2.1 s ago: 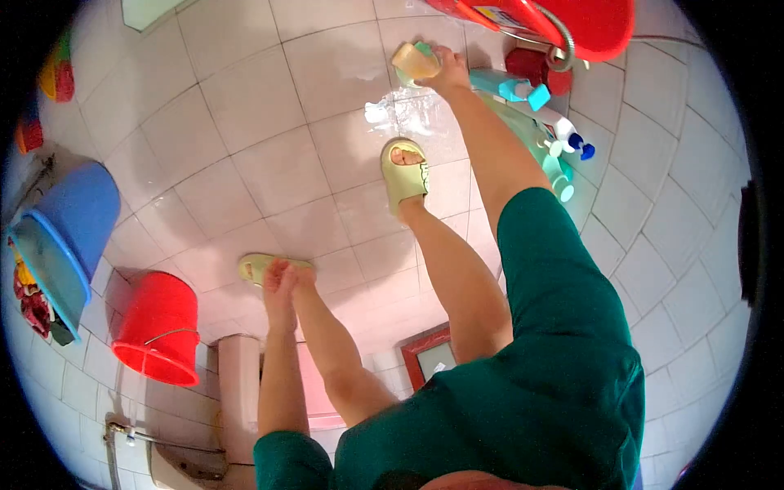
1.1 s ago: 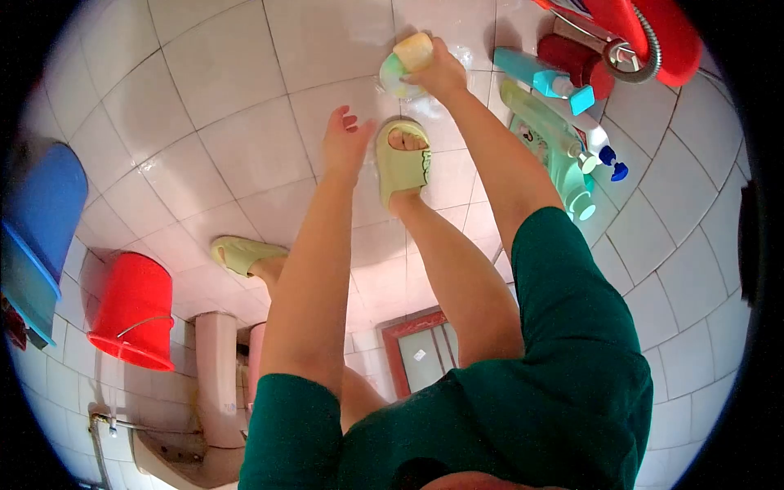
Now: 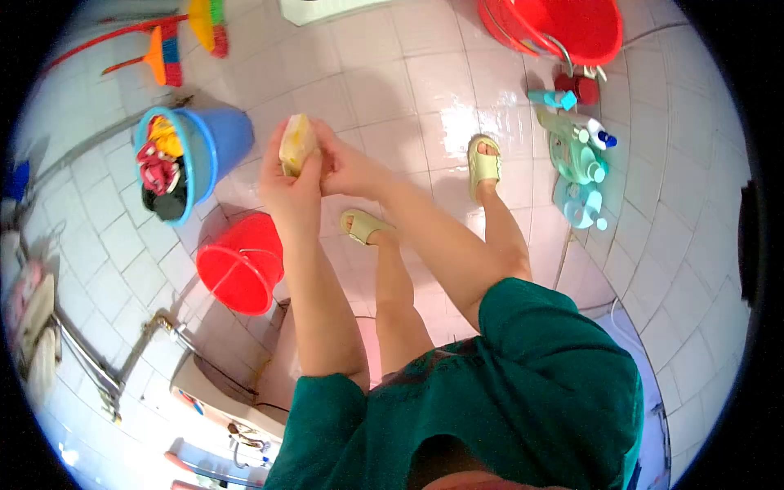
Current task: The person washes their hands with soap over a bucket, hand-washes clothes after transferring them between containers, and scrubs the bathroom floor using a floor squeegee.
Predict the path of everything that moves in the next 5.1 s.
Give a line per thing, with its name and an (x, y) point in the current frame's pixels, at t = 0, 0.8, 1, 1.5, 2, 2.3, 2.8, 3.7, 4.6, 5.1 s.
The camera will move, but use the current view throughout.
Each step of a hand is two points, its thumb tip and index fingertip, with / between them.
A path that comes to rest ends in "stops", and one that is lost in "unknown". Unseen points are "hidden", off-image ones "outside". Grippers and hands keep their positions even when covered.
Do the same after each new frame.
soap dish with yellow soap bar: (298, 145) (189, 454) outside outside outside outside (244, 488) (238, 480) (238, 480) hidden
white tap lever: hidden (170, 331) (170, 331) (170, 331) (170, 331) (170, 331) (170, 331) (170, 331) (169, 326) (173, 313)
left hand: (317, 154)/(294, 125) (180, 460)/(164, 430) outside/(214, 485) outside outside outside outside/(270, 487) (288, 481)/(283, 475) (201, 349)/(199, 340) (209, 308)/(208, 297)
right hand: (308, 188)/(300, 119) (196, 426)/(194, 407) outside/(226, 478) outside outside outside (244, 489)/(247, 488) (237, 485)/(242, 483) (170, 322)/(171, 315) (174, 309)/(178, 308)

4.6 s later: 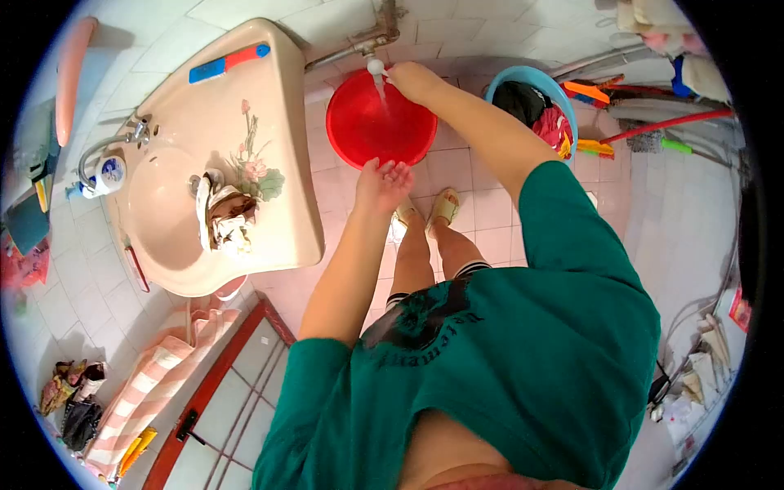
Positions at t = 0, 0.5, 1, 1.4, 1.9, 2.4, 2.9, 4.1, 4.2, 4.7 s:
left hand: (377, 157)/(393, 160) (367, 111)/(378, 108) (368, 90)/(372, 86) (367, 84)/(373, 82) (368, 87)/(378, 87) (360, 93)/(370, 87) (378, 90)/(383, 93) (366, 95)/(370, 94) (365, 92)/(372, 89) (366, 91)/(374, 88)
right hand: (391, 80)/(395, 80) (395, 77)/(391, 81) (373, 83)/(373, 85) (380, 78)/(375, 81) (378, 87)/(374, 89) (373, 88)/(370, 88) (373, 107)/(370, 108) (375, 91)/(371, 90) stops

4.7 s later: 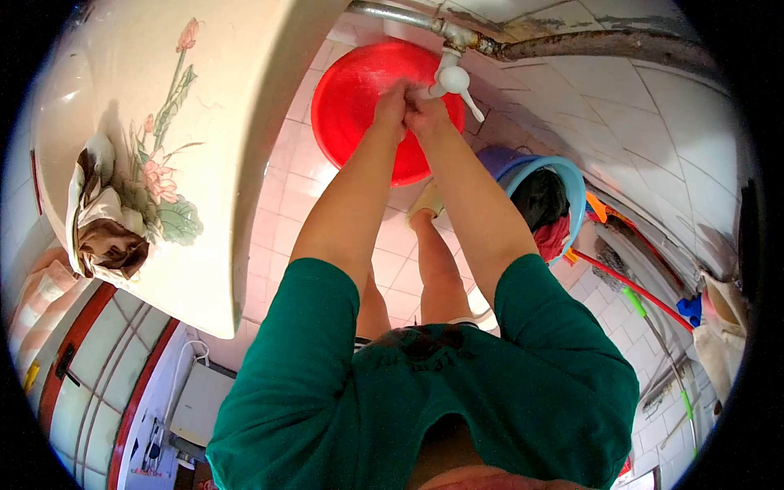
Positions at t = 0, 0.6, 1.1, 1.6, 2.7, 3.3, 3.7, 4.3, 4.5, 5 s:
red plastic bucket with wire handle: (385, 113) (387, 112) (414, 128) (377, 189) (281, 201) (385, 128) (389, 127) (389, 109) stops
white tap lever: (464, 93) (460, 93) (448, 92) (448, 92) hidden hidden hidden (438, 117) (444, 98) (468, 95)
left hand: (401, 80)/(415, 82) (333, 133)/(312, 132) (388, 173)/(380, 160) (408, 233)/(403, 222) (370, 247)/(364, 243) (365, 252)/(369, 251) (354, 264)/(347, 257) (340, 255)/(341, 252) (326, 255)/(327, 252) (379, 225)/(379, 221)
right hand: (414, 83)/(411, 81) (474, 97)/(465, 122) (379, 146)/(390, 141) (375, 197)/(376, 189) (352, 235)/(343, 222) (372, 188)/(368, 183) (387, 167)/(399, 145) (452, 93)/(455, 80) (446, 88)/(447, 98) (469, 158)/(504, 112)

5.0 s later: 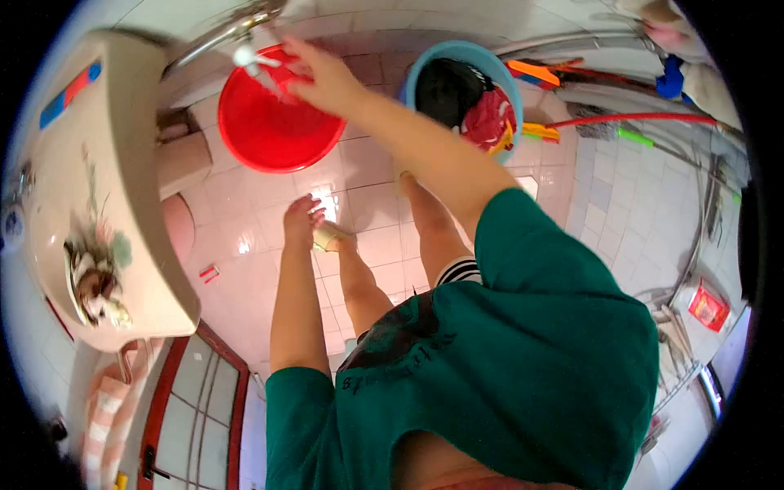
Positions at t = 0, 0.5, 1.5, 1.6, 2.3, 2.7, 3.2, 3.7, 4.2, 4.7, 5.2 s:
red and white scrub brush: (209, 273) (209, 273) (209, 273) (209, 273) (209, 273) (209, 273) (209, 273) (223, 276) (236, 266) (315, 192) (256, 88)
left hand: (307, 198)/(311, 196) (367, 144)/(367, 147) (302, 182)/(305, 185) (302, 196)/(307, 198) (306, 363)/(312, 359) (339, 376)/(345, 371) (325, 357)/(329, 353) (296, 346)/(299, 341) (276, 360)/(279, 355) (274, 340)/(279, 336) (233, 133)/(249, 130)
right hand: (290, 93)/(287, 44) (449, 109)/(475, 78) (284, 90)/(278, 84) (265, 72)/(263, 66) (256, 286)/(256, 279) (245, 288)/(239, 274) (222, 293)/(208, 278) (232, 278)/(225, 269) (231, 271)/(240, 260) (309, 192)/(315, 184) (259, 69)/(252, 73)

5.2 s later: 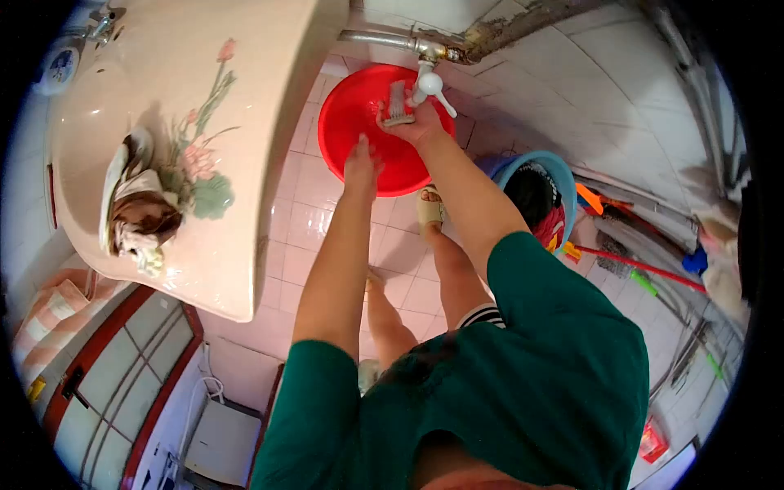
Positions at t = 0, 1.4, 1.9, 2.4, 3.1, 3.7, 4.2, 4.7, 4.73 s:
red plastic bucket with wire handle: (382, 130) (376, 153) (392, 144) (404, 151) (386, 163) (401, 149) (405, 150) (405, 162) (405, 163)
red and white scrub brush: (397, 105) (415, 158) (424, 122) (434, 178) (419, 194) (433, 133) (360, 145) (385, 111) (382, 115)
left hand: (360, 135)/(369, 138) (346, 178)/(342, 173) (349, 181)/(345, 175) (363, 179)/(359, 170) (346, 187)/(343, 179) (360, 179)/(357, 173) (372, 186)/(371, 181) (363, 192)/(361, 187) (363, 192)/(362, 187)
right hand: (410, 91)/(403, 90) (412, 165)/(416, 156) (415, 126)/(404, 114) (439, 180)/(436, 174) (411, 199)/(409, 190) (433, 143)/(427, 134) (363, 123)/(347, 133) (397, 117)/(378, 113) (395, 118)/(375, 116)

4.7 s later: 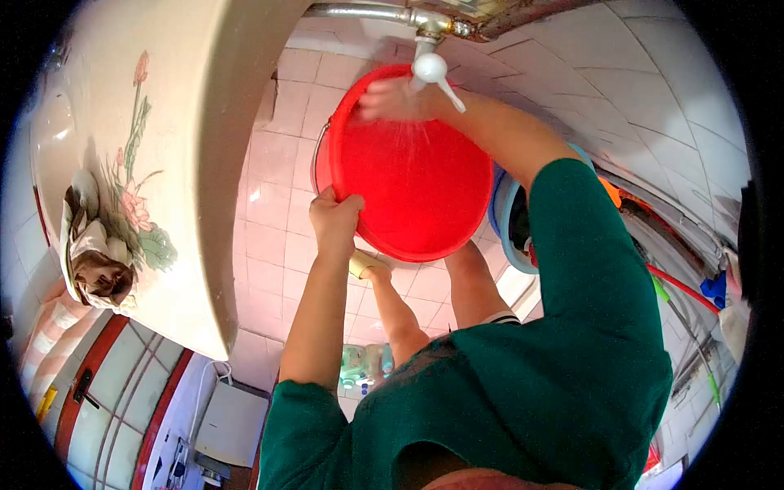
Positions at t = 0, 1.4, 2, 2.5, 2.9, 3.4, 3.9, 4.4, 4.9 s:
red plastic bucket with wire handle: (407, 164) (431, 160) (390, 174) (421, 167) (406, 188) (346, 228) (306, 226) (324, 216) (402, 121)
red and white scrub brush: (380, 103) (437, 163) (144, 33) (118, 41) stops
left hand: (355, 202)/(353, 195) (406, 193)/(403, 181) (382, 180)/(380, 190) (368, 186)/(380, 183) (335, 226)/(352, 217) (322, 190)/(332, 196) (346, 169)/(334, 185) (375, 198)/(349, 197) (367, 185)/(360, 174)
right hand: (394, 107)/(371, 105) (429, 170)/(417, 160) (103, 27)/(143, 5) (452, 101)/(471, 99) (394, 285)/(400, 257) (376, 246)/(360, 231) (370, 243)/(351, 225) (370, 249)/(359, 237) (535, 217)/(574, 205)

